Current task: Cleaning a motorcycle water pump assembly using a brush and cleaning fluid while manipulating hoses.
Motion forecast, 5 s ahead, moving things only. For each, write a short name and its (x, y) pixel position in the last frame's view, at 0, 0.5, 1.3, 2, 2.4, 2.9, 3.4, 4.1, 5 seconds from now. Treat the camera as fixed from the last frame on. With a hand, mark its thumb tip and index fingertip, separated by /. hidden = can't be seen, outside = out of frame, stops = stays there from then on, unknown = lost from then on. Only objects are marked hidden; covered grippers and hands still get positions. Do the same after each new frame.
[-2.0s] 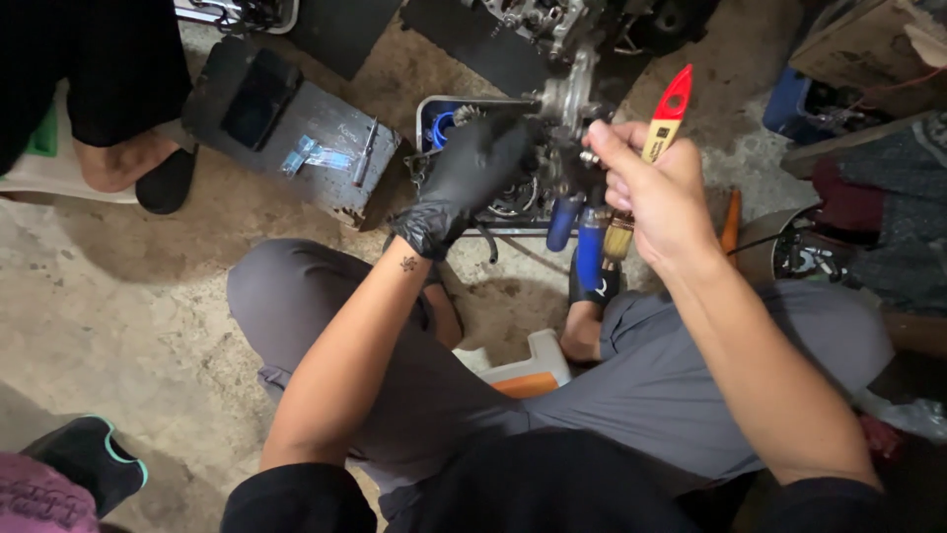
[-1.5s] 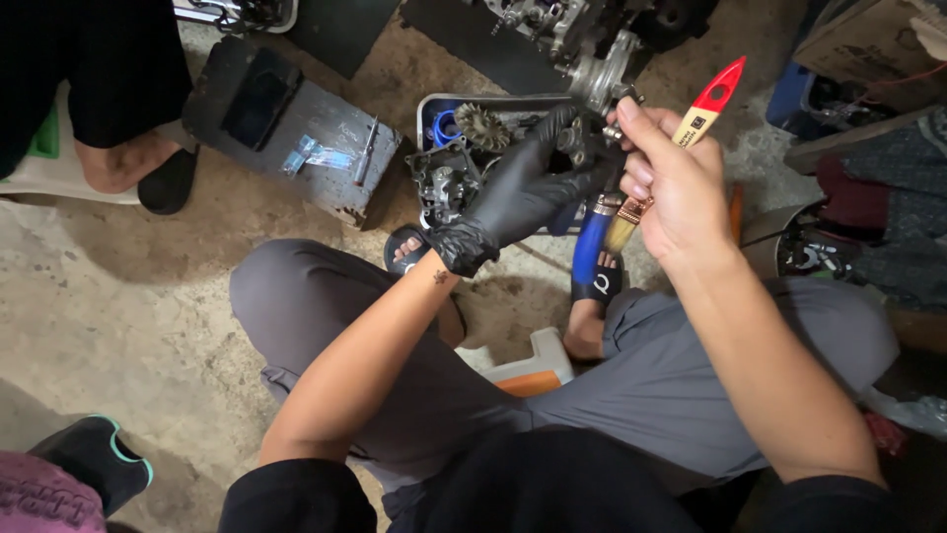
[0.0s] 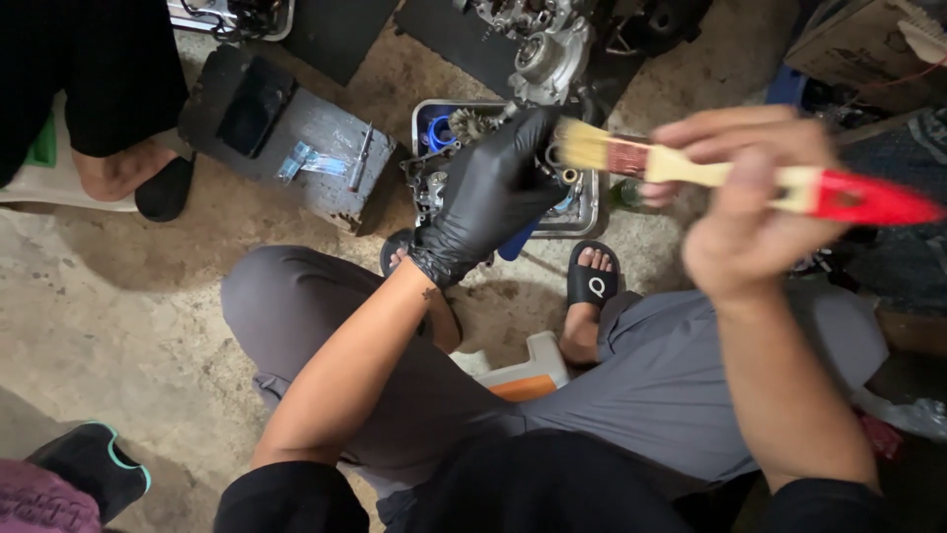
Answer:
paintbrush with red-tipped wooden handle: (744, 176) (779, 176) (781, 126) (690, 165) (629, 216) (659, 184) (583, 217) (664, 202) (577, 181)
metal water pump assembly with blue hoses: (547, 118) (546, 111) (533, 98) (491, 95) (480, 107) (479, 90) (507, 98) (502, 109) (507, 115)
left hand: (565, 177)/(568, 113) (552, 172)/(549, 91) (516, 103)/(524, 90) (433, 66)/(462, 65) (426, 70)/(457, 59) (427, 60)/(464, 66) (488, 93)/(487, 78) (477, 78)/(475, 80) (514, 110)/(506, 100)
right hand: (749, 152)/(705, 160) (801, 136)/(734, 160) (800, 66)/(709, 128) (679, 157)/(623, 171) (598, 230)/(591, 192) (639, 192)/(616, 162) (554, 221)/(557, 198) (631, 187)/(607, 207) (523, 172)/(524, 175)

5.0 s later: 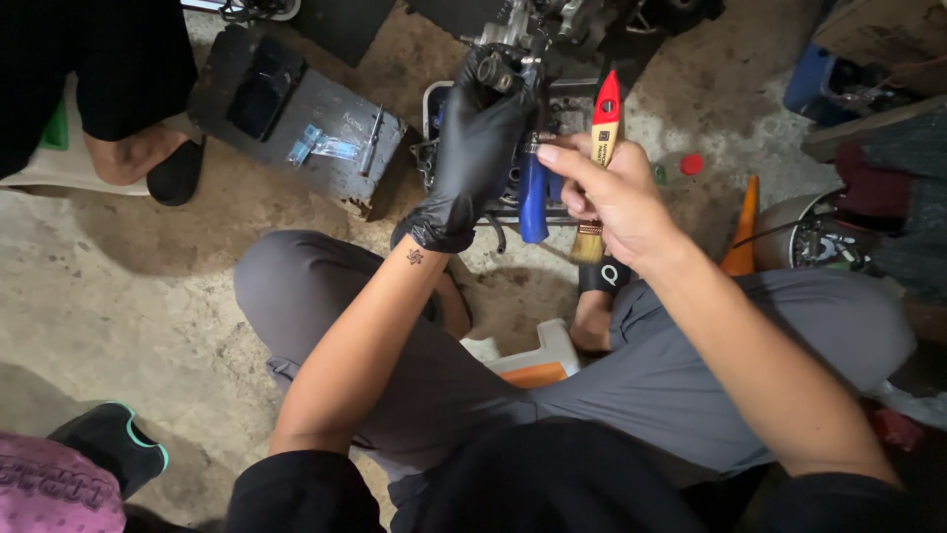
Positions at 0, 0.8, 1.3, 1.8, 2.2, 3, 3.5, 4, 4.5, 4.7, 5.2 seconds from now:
paintbrush with red-tipped wooden handle: (598, 166) (602, 165) (593, 175) (611, 154) (653, 135) (707, 134) (791, 115) (787, 119) (725, 162) (711, 178) (731, 172)
metal water pump assembly with blue hoses: (525, 96) (526, 96) (536, 81) (571, 87) (601, 75) (656, 90) (702, 90) (693, 93) (649, 107) (631, 119) (670, 106)
left hand: (533, 91)/(525, 80) (523, 89)/(523, 77) (513, 63)/(523, 77) (562, 143)/(583, 75) (597, 131)/(635, 114) (524, 122)/(545, 109) (596, 157)/(604, 129) (588, 149)/(585, 147) (581, 166)/(586, 144) (569, 173)/(580, 145) (523, 114)/(538, 96)
right hand: (541, 156)/(542, 159) (546, 151)/(558, 134) (551, 166)/(535, 161) (600, 87)/(563, 114) (628, 73)/(593, 98) (687, 95)/(666, 66) (754, 100)/(705, 97) (731, 111)/(688, 106) (660, 160)/(684, 121) (640, 178)/(686, 125) (664, 155)/(703, 114)

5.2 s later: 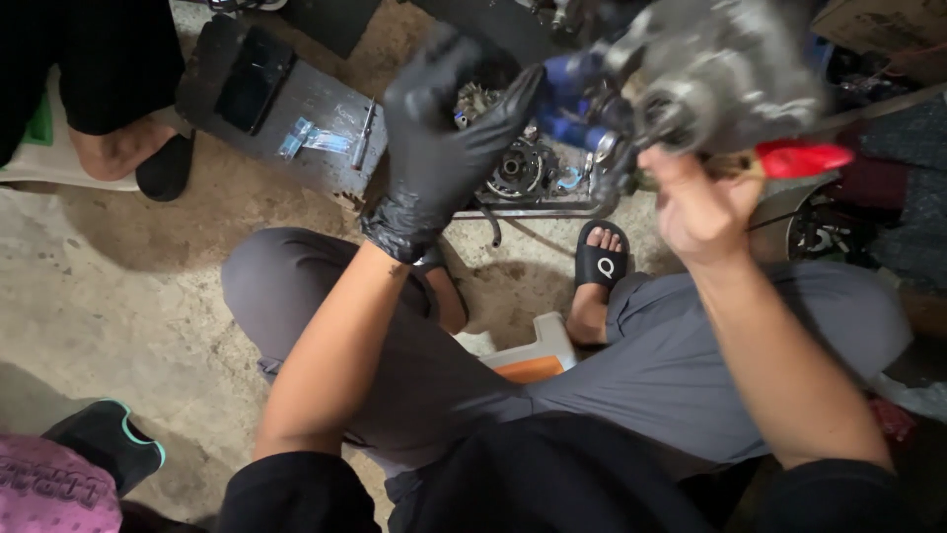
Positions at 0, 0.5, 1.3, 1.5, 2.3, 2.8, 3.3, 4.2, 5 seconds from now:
paintbrush with red-tipped wooden handle: (728, 164) (697, 159) (651, 158) (653, 156) (661, 156) (664, 147) (636, 136) (637, 142) (645, 141)
metal water pump assembly with blue hoses: (666, 96) (646, 92) (598, 88) (602, 79) (607, 75) (617, 72) (598, 66) stops
left hand: (516, 105)/(531, 87) (577, 116)/(578, 108) (547, 127)/(544, 140) (550, 119)/(538, 139) (564, 121)/(549, 131) (559, 120)/(544, 131) (540, 130)/(528, 126) stops
right hand: (660, 147)/(700, 104) (634, 136)/(651, 114) (592, 142)/(596, 137) (591, 138)/(597, 131) (593, 140)/(606, 121) (604, 128)/(606, 122) (593, 113)/(586, 94) (581, 132)/(586, 136) (583, 131)/(586, 130)

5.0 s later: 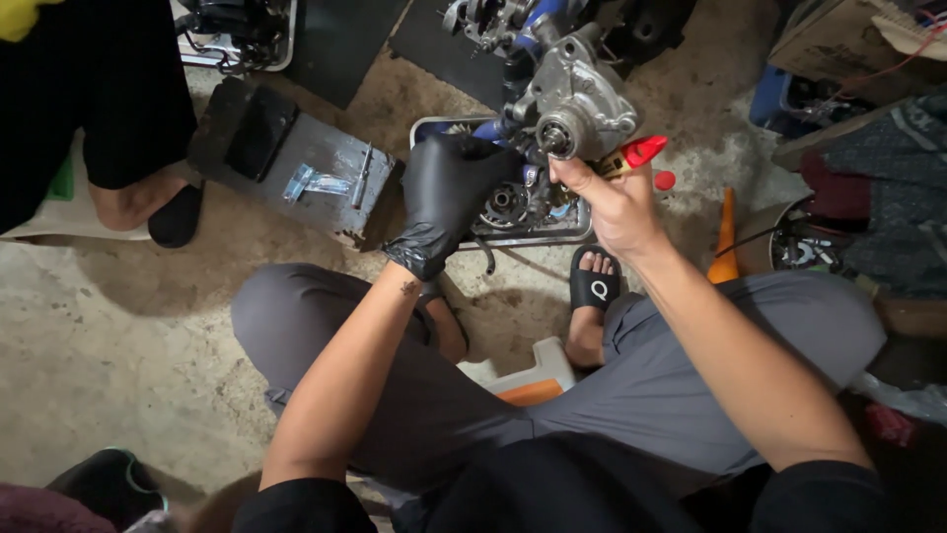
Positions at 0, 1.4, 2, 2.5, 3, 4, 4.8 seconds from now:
paintbrush with red-tipped wooden handle: (610, 167) (616, 162) (616, 162) (615, 161) (621, 160) (617, 161) (681, 140)
metal water pump assembly with blue hoses: (559, 107) (574, 105) (574, 105) (567, 105) (577, 102) (574, 102) (640, 89)
left hand: (520, 158)/(508, 155) (528, 151)/(516, 154) (528, 153)/(514, 156) (523, 154)/(511, 159) (507, 150)/(505, 155) (534, 149)/(520, 150) (562, 115)/(563, 111)
right hand: (555, 162)/(558, 161) (569, 159)/(570, 146) (571, 157)/(569, 147) (567, 157)/(567, 140) (571, 151)/(570, 141) (567, 155)/(568, 149) (626, 117)/(633, 98)

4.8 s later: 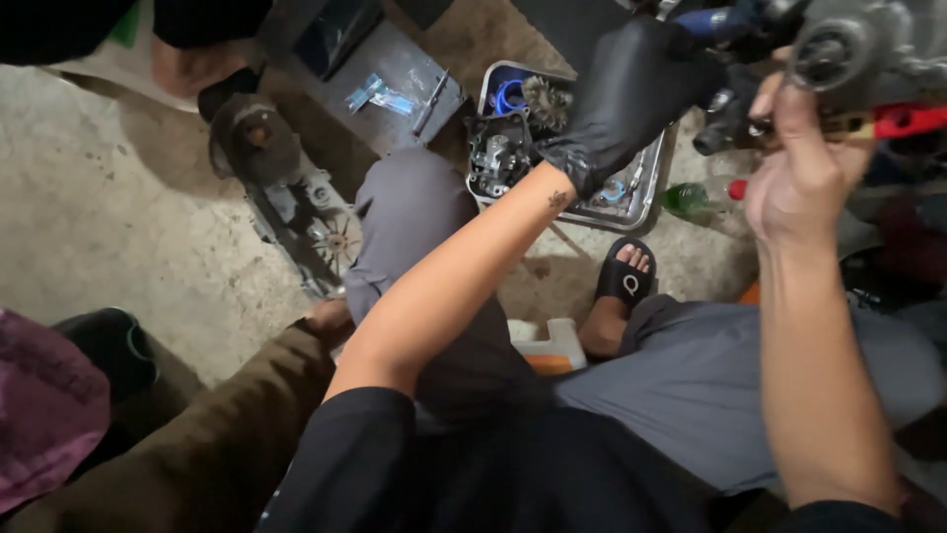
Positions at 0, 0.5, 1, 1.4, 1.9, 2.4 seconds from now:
paintbrush with red-tipped wooden handle: (840, 126) (845, 128) (838, 132) (844, 127) (821, 133) (818, 143)
metal water pump assembly with blue hoses: (814, 56) (825, 55) (816, 50) (828, 49) (792, 58) (784, 68)
left hand: (710, 68)/(706, 66) (723, 65)/(705, 81) (723, 79)/(711, 88) (726, 62)/(718, 74) (714, 78)/(712, 77) (713, 70)/(695, 105)
right hand: (787, 85)/(798, 67) (794, 92)/(797, 73) (778, 101)/(791, 85) (789, 94)/(801, 66) (759, 111)/(774, 89) (745, 127)/(786, 88)

